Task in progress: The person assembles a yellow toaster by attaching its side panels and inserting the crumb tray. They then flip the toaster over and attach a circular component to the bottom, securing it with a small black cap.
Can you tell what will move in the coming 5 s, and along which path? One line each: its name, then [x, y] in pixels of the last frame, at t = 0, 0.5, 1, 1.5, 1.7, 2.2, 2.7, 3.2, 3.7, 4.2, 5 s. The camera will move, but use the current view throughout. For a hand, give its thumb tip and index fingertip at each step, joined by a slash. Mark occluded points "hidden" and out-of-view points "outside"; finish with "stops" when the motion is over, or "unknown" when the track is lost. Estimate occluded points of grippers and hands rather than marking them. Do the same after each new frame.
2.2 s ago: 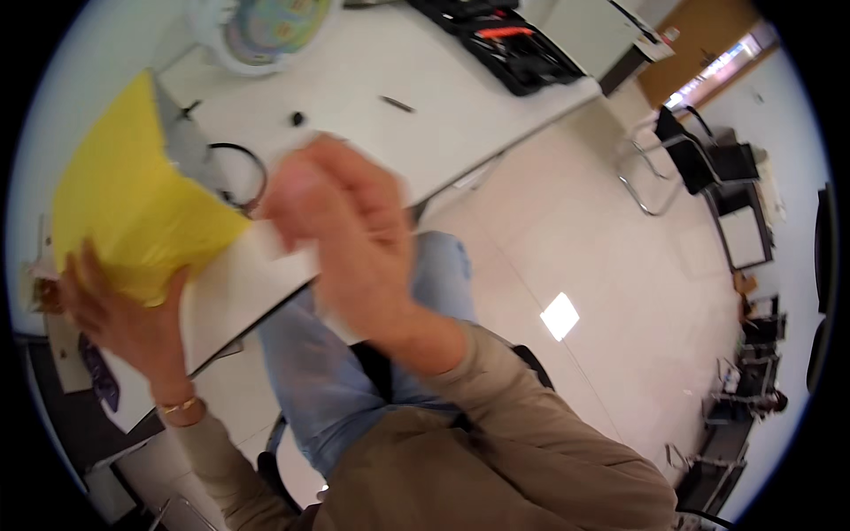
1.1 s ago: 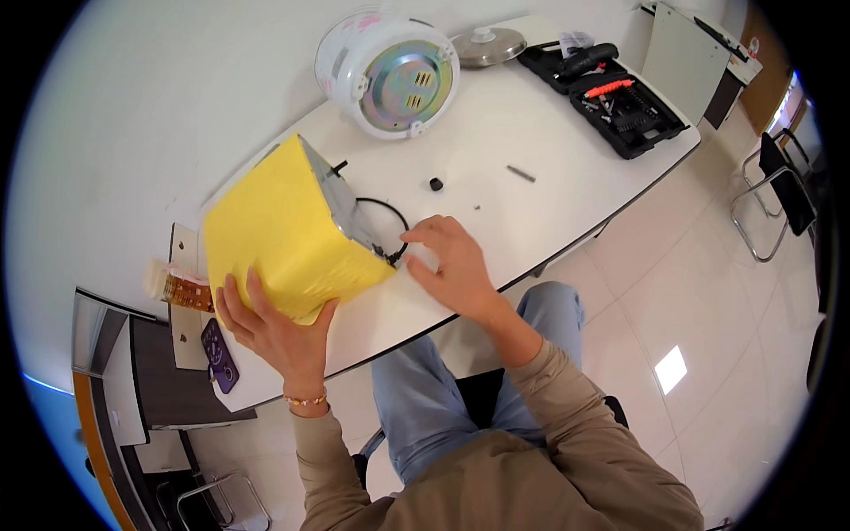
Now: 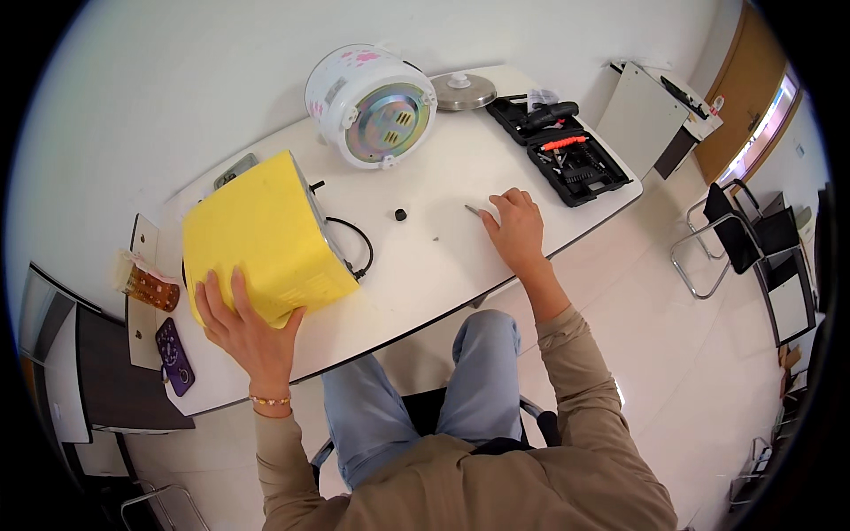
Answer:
right hand: [484, 214]/[489, 202] [478, 195]/[481, 196] [474, 196]/[479, 196] [473, 198]/[479, 196] [473, 197]/[479, 197] [472, 198]/[478, 197] [472, 196]/[478, 198] [477, 197]/[480, 197] [476, 195]/[477, 197] [469, 196]/[472, 199] [476, 191]/[480, 172]

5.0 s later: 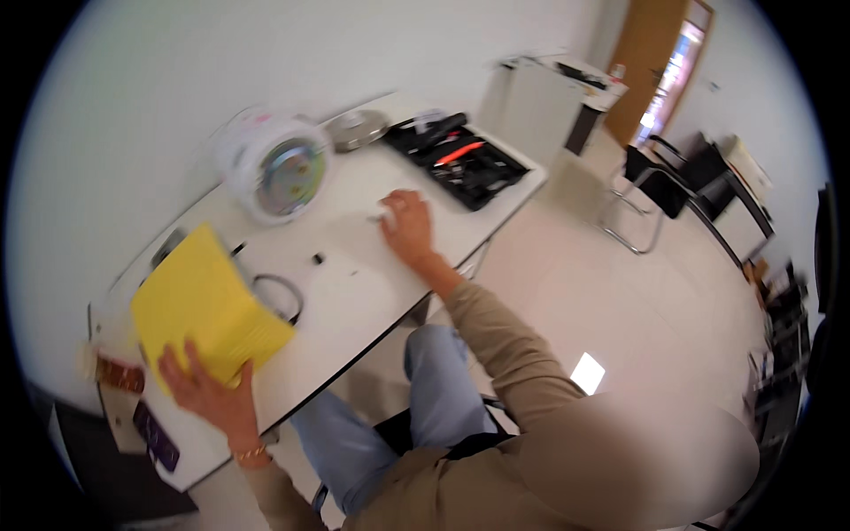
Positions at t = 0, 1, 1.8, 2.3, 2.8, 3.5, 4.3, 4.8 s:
yellow toaster oven: [206, 311] [205, 314] [220, 303] stops
left hand: [245, 357]/[183, 338] [249, 363]/[192, 340] [239, 373]/[189, 377] [247, 387]/[204, 380] [245, 386]/[205, 381] [251, 387]/[206, 381] [247, 385]/[194, 382] [250, 384]/[199, 381]
right hand: [382, 221]/[381, 203] [284, 351]/[283, 301] [302, 334]/[302, 302] [299, 334]/[300, 304] [301, 333]/[301, 302] [298, 341]/[297, 305] stops

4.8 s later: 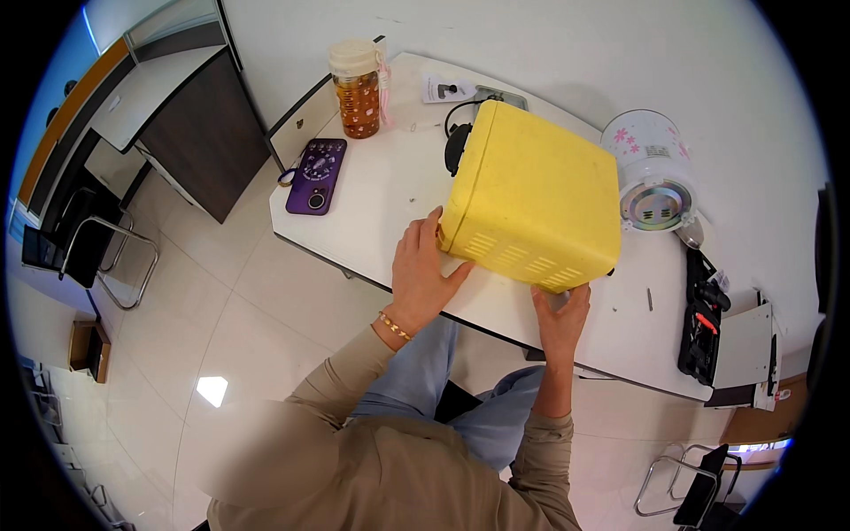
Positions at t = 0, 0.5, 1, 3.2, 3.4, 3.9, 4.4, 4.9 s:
yellow toaster oven: [531, 199] [530, 199] [531, 200] [517, 192] [518, 193] [505, 187] stops
right hand: [534, 291]/[566, 269] [534, 292]/[568, 268] [533, 291]/[570, 266] [513, 281]/[569, 251] stops

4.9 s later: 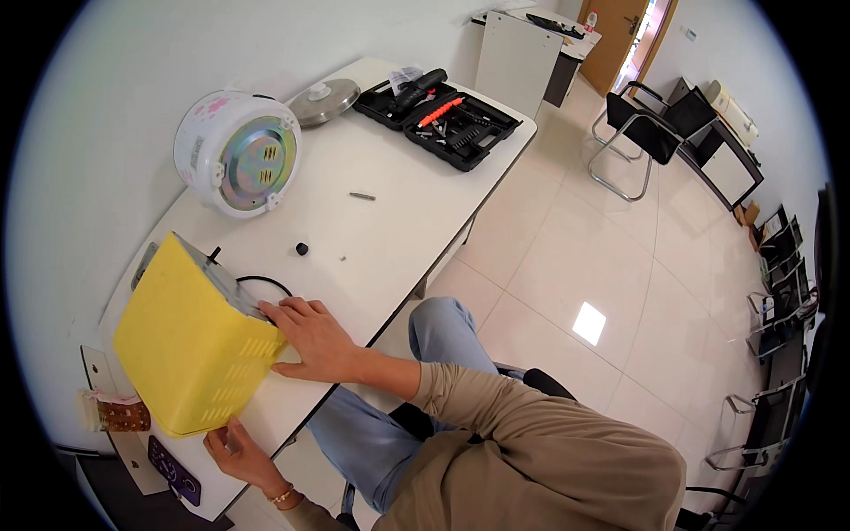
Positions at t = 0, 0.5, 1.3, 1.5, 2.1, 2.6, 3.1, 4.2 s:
left hand: [230, 422]/[214, 418] [230, 420]/[187, 423] [229, 425]/[190, 424] [228, 425]/[189, 424] [232, 427]/[198, 424] [239, 421]/[197, 421] [237, 419]/[199, 416] [242, 419]/[211, 418]

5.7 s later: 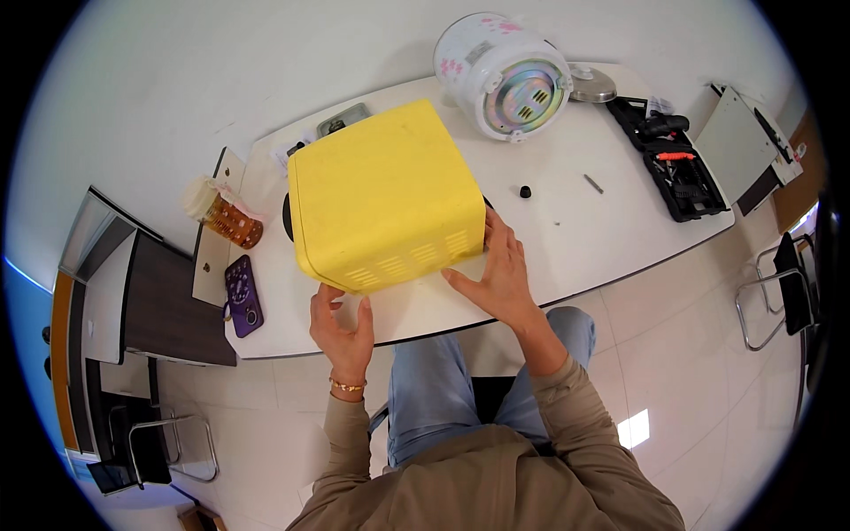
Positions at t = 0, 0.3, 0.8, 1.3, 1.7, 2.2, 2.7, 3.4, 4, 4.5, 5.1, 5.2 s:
yellow toaster oven: [385, 199] [389, 198] [401, 190] [405, 178] stops
left hand: [364, 300]/[336, 278] [366, 305]/[345, 283] [384, 307]/[358, 276] [397, 311]/[372, 273] [400, 313]/[373, 273] [399, 313]/[373, 272] [399, 314]/[373, 272] stops
right hand: [449, 274]/[487, 208] [450, 263]/[478, 205] [462, 249]/[495, 193] [474, 239]/[505, 184] [471, 244]/[505, 183] [471, 247]/[504, 184] [470, 247]/[504, 183] [469, 248]/[506, 184] [469, 247]/[505, 184] [469, 247]/[506, 184] [479, 231]/[504, 180] [479, 230]/[503, 178]

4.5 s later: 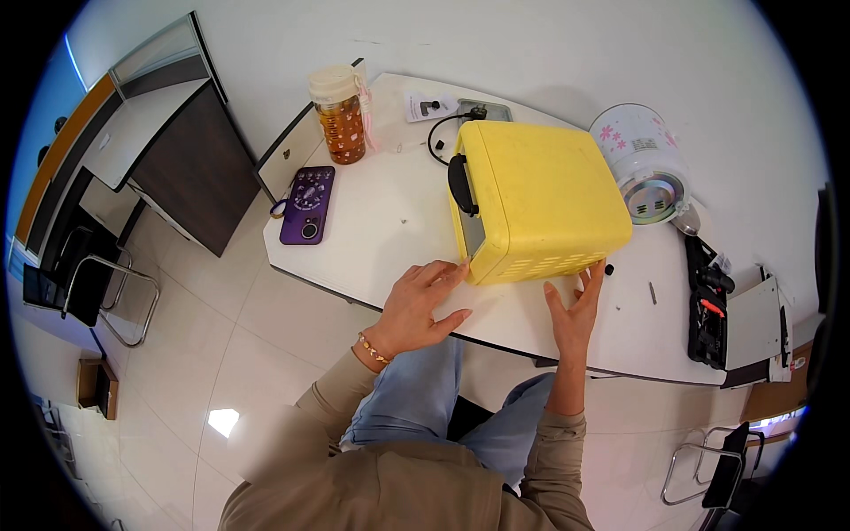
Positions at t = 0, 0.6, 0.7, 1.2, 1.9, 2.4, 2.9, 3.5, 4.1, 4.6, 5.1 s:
left hand: [466, 312]/[468, 263] [467, 316]/[473, 264] [467, 316]/[474, 262] [468, 317]/[476, 263] [465, 312]/[467, 271] [459, 288]/[433, 225] [453, 281]/[450, 238] [458, 285]/[454, 250] stops
right hand: [547, 287]/[600, 254] [564, 279]/[598, 250] [564, 278]/[598, 248] [490, 271]/[574, 214] [517, 268]/[556, 216] [559, 288]/[580, 228] [588, 290]/[597, 226] [594, 284]/[603, 225] [571, 296]/[590, 257] [552, 304]/[565, 290] [560, 301]/[563, 290]

